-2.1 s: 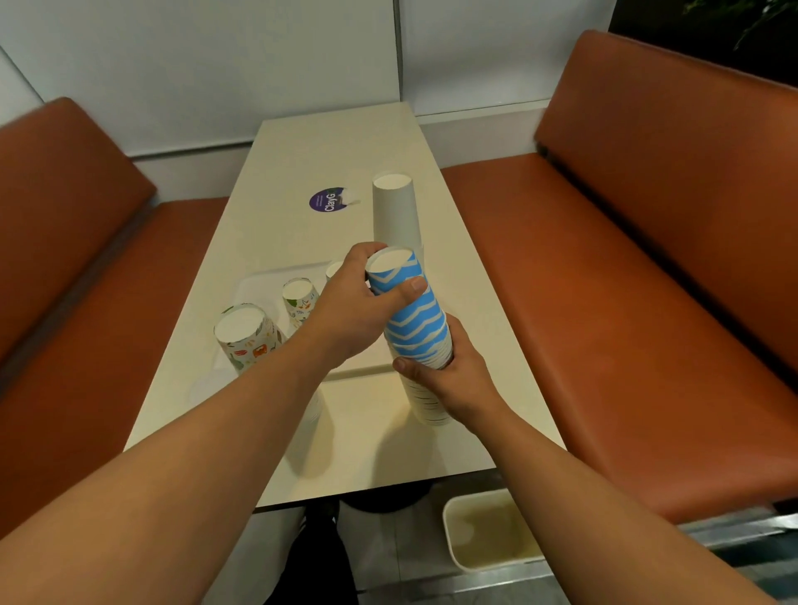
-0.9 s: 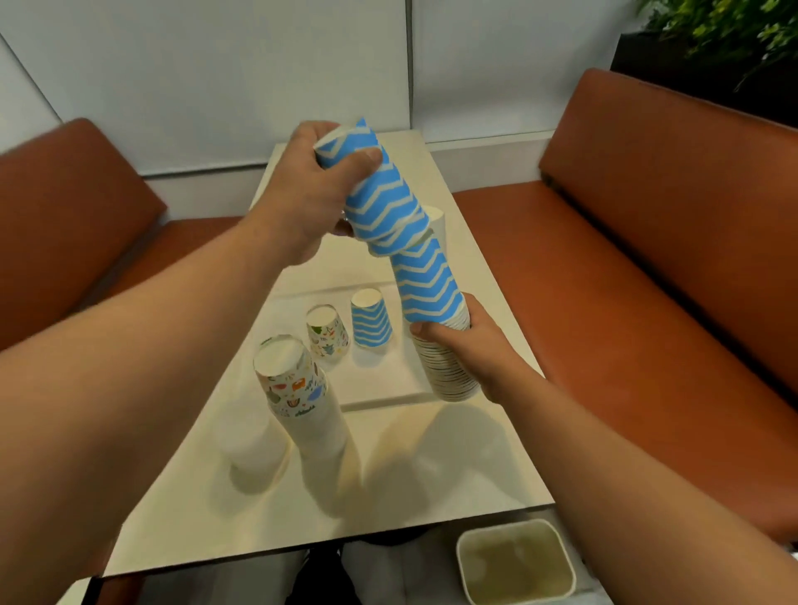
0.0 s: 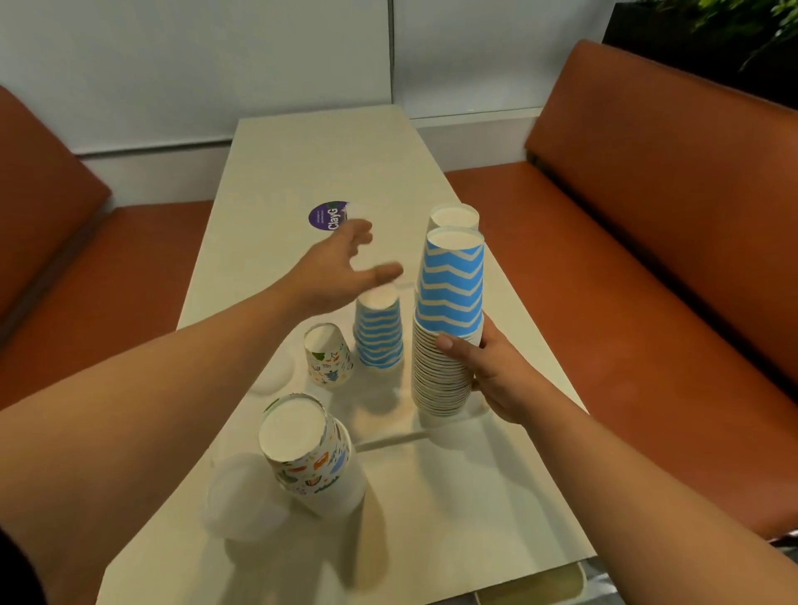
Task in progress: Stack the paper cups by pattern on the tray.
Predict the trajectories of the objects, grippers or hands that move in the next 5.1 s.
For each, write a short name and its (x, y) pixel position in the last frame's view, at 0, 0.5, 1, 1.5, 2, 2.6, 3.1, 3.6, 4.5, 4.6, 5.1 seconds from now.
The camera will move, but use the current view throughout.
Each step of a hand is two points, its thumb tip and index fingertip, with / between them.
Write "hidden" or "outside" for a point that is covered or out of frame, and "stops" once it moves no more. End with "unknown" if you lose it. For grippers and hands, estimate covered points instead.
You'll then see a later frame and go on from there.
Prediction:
stack of blue zigzag paper cups: (449, 324) (428, 328) (445, 340) (445, 340) (430, 341) (446, 344) (441, 348) (458, 358) (431, 360) (431, 359) (441, 362)
blue zigzag paper cup: hidden (423, 283) (366, 268) (382, 332) (382, 332) hidden hidden hidden hidden hidden hidden
blue zigzag paper cup: hidden hidden hidden hidden (418, 296) (378, 284) (385, 336) (385, 336) hidden hidden hidden
blue zigzag paper cup: hidden hidden hidden hidden hidden hidden (426, 298) (368, 224) hidden hidden hidden
blue zigzag paper cup: hidden hidden hidden hidden hidden hidden hidden hidden (408, 279) (405, 274) (388, 237)
left hand: (406, 262)/(374, 229) (423, 262)/(424, 230) (373, 261)/(363, 217) (406, 258)/(394, 236) (423, 273)/(417, 242) (388, 278)/(375, 237) (428, 255)/(417, 235) (362, 177)/(351, 180) (423, 284)/(415, 256) (420, 276)/(407, 246) (402, 235)/(378, 209)
right hand: (436, 346)/(434, 312) (408, 344)/(408, 308) (431, 352)/(430, 324) (435, 356)/(429, 328) (413, 357)/(414, 320) (432, 354)/(431, 330) (424, 359)/(420, 333) (446, 369)/(444, 343) (416, 358)/(414, 328) (417, 360)/(415, 329) (423, 369)/(430, 330)

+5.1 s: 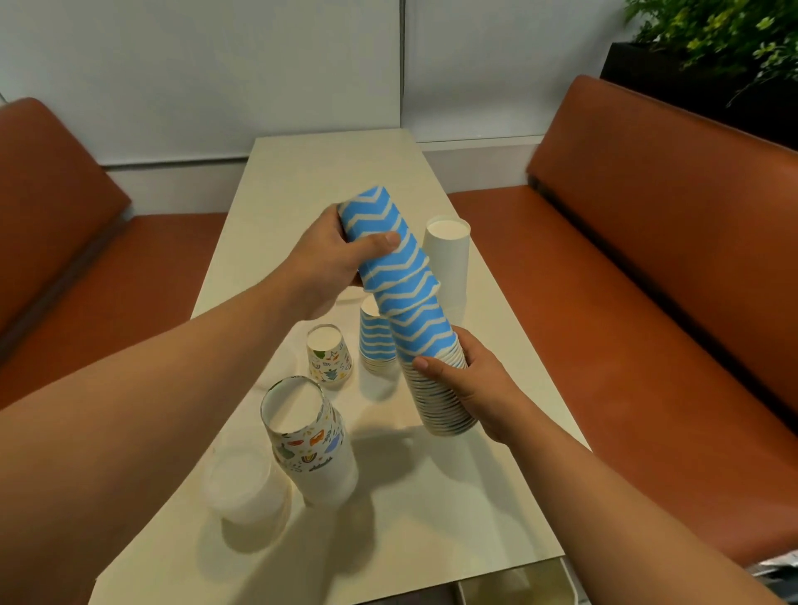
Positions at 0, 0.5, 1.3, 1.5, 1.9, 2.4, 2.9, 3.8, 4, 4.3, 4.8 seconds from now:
stack of blue zigzag paper cups: (431, 359) (443, 351) (416, 343) (427, 359) (440, 349) (424, 335) (451, 346) (417, 333) (420, 343) (423, 344) (435, 341)
blue zigzag paper cup: (387, 243) (377, 263) hidden hidden hidden hidden hidden hidden hidden hidden hidden
blue zigzag paper cup: hidden hidden (405, 298) (380, 237) (377, 286) hidden hidden hidden hidden hidden hidden
blue zigzag paper cup: hidden hidden hidden hidden hidden (415, 290) (370, 242) hidden hidden hidden hidden
blue zigzag paper cup: hidden hidden hidden hidden hidden hidden hidden (405, 276) (402, 269) (396, 255) (373, 265)
left hand: (398, 241)/(379, 219) (394, 266)/(373, 226) (415, 271)/(402, 247) (389, 209)/(358, 194) (398, 276)/(372, 223) (418, 263)/(401, 239) (383, 226)/(356, 185) (418, 268)/(399, 235) (413, 261)/(392, 227) (408, 240)/(385, 221) (395, 259)/(363, 224)
right hand: (414, 363)/(423, 331) (434, 355)/(434, 340) (406, 354)/(400, 331) (419, 368)/(416, 348) (434, 352)/(427, 340) (416, 341)/(411, 323) (457, 346)/(426, 347) (402, 340)/(396, 319) (401, 344)/(402, 314) (405, 347)/(408, 317) (424, 355)/(432, 331)

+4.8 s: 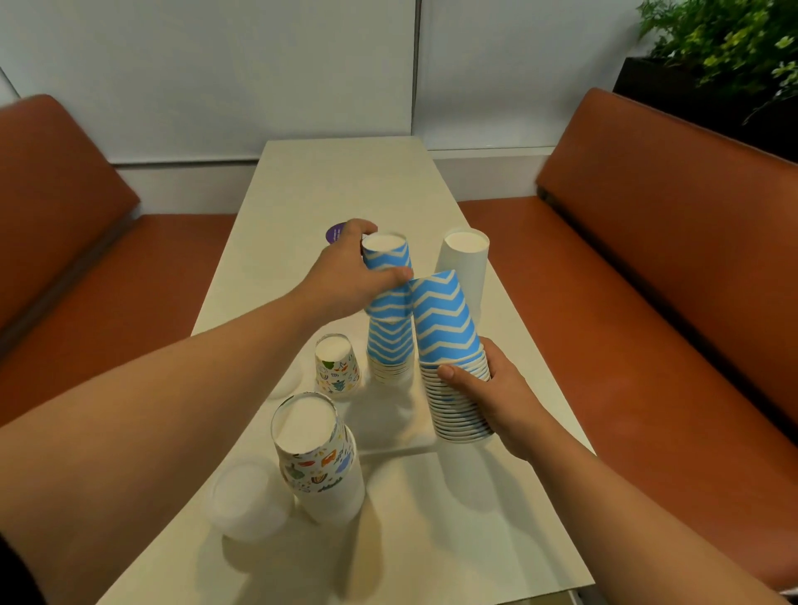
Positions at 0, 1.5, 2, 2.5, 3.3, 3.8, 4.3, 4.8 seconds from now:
stack of blue zigzag paper cups: (450, 357) (439, 339) (461, 351) (440, 331) (449, 363) (452, 355) (431, 334) (457, 351)
blue zigzag paper cup: hidden (432, 295) (387, 257) hidden hidden hidden hidden hidden
blue zigzag paper cup: hidden hidden hidden (436, 289) (380, 222) (392, 314) hidden hidden
blue zigzag paper cup: hidden hidden hidden hidden hidden hidden (423, 296) (392, 283)
left hand: (411, 271)/(378, 233) (436, 270)/(417, 231) (401, 246)/(373, 201) (442, 269)/(415, 248) (411, 212)/(373, 183) (406, 254)/(379, 239) (423, 256)/(405, 245) (404, 271)/(381, 233)
right hand: (440, 372)/(447, 345) (429, 354)/(421, 335) (454, 360)/(447, 347) (432, 344)/(412, 334) (433, 382)/(435, 362) (437, 370)/(438, 356) (421, 364)/(415, 340) (445, 375)/(442, 356)

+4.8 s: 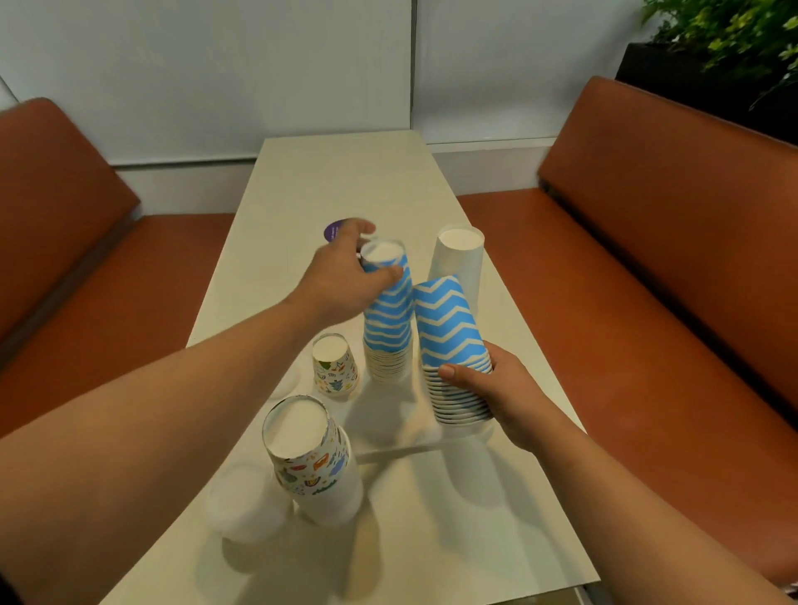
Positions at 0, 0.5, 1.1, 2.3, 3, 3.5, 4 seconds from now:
stack of blue zigzag paper cups: (453, 351) (429, 342) (443, 353) (458, 342) (435, 311) (454, 328) (428, 313)
blue zigzag paper cup: hidden hidden hidden hidden (429, 279) (384, 268) hidden
left hand: (398, 270)/(374, 232) (438, 259)/(409, 227) (410, 207)/(374, 175) (403, 243)/(376, 204) (429, 256)/(419, 233) (395, 262)/(383, 234) (429, 266)/(397, 226)
right hand: (440, 375)/(438, 355) (426, 359)/(422, 332) (438, 373)/(442, 349) (458, 359)/(458, 335) (429, 338)/(424, 318) (445, 349)/(443, 333) (422, 340)/(428, 308)

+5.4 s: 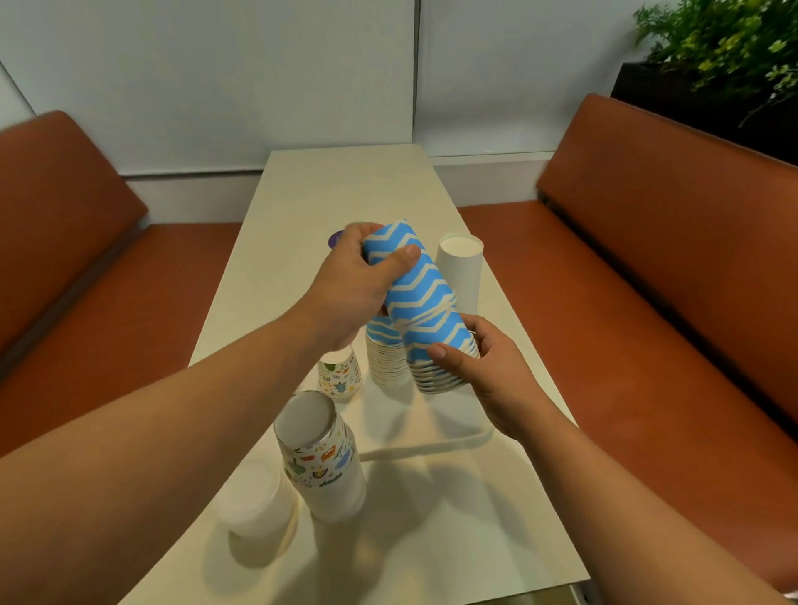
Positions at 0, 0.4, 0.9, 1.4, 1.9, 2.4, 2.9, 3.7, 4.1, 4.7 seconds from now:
stack of blue zigzag paper cups: (439, 346) (455, 334) (441, 313) (448, 322) (457, 319) (431, 305) (448, 326) (453, 298) (444, 311) (462, 311)
blue zigzag paper cup: (409, 271) (386, 241) hidden hidden hidden hidden hidden hidden hidden hidden
blue zigzag paper cup: hidden hidden (436, 290) (405, 248) (389, 295) hidden hidden hidden hidden hidden
blue zigzag paper cup: hidden hidden hidden hidden hidden (423, 283) (402, 253) (390, 296) hidden hidden
blue zigzag paper cup: hidden hidden hidden hidden hidden hidden hidden hidden (397, 227) (390, 287)
left hand: (411, 245)/(391, 230) (403, 231)/(377, 201) (450, 272)/(422, 254) (410, 226)/(379, 215) (392, 291)/(381, 267) (451, 290)/(432, 270) (414, 255)/(409, 238) (416, 225)/(385, 201) (402, 211)/(372, 190) (409, 239)/(385, 211)
right hand: (432, 354)/(435, 322) (453, 352)/(451, 338) (440, 329)/(442, 308) (445, 339)/(458, 319) (462, 346)/(479, 330) (437, 333)/(453, 312) (435, 338)/(458, 312) (460, 323)/(469, 304) (439, 320)/(454, 310) (477, 323)/(480, 312)

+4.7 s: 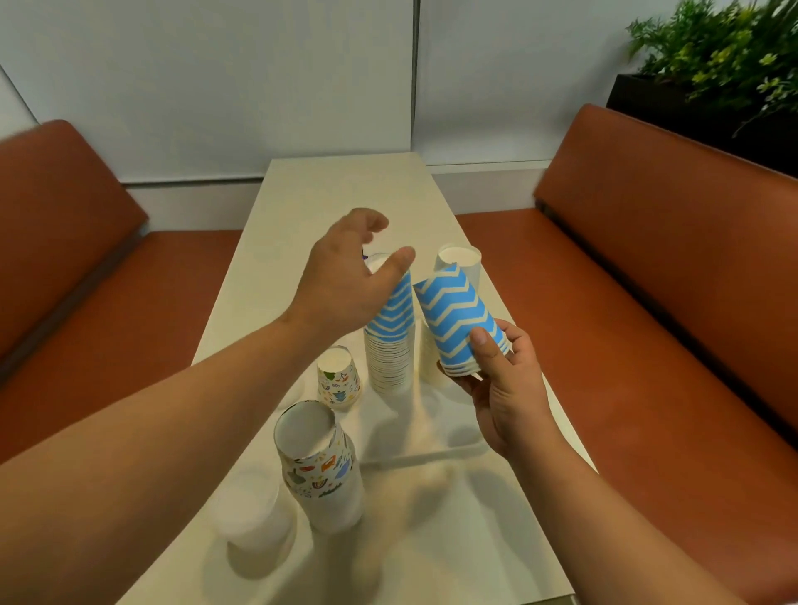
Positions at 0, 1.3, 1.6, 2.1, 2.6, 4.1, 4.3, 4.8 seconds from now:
stack of blue zigzag paper cups: (460, 321) (455, 288) (465, 277) (440, 251) (383, 250) (400, 303) stops
stack of colorful printed paper cups: (319, 468) (319, 468) (319, 468) (319, 468) (319, 468) (410, 448) (404, 443) (417, 430)
blue zigzag paper cup: hidden (388, 241) (391, 295) hidden hidden hidden hidden hidden
left hand: (408, 250)/(384, 222) (411, 243)/(368, 181) (402, 213)/(373, 184) (463, 260)/(433, 213) (400, 256)/(373, 216) (442, 438)/(402, 387) (416, 420)/(391, 385) (411, 391)/(385, 351)
right hand: (475, 333)/(478, 321) (481, 317)/(475, 317) (484, 306)/(478, 302) (469, 279)/(453, 277) (390, 441)/(406, 396) (395, 504)/(416, 440) (384, 495)/(403, 442) (392, 449)/(403, 403)

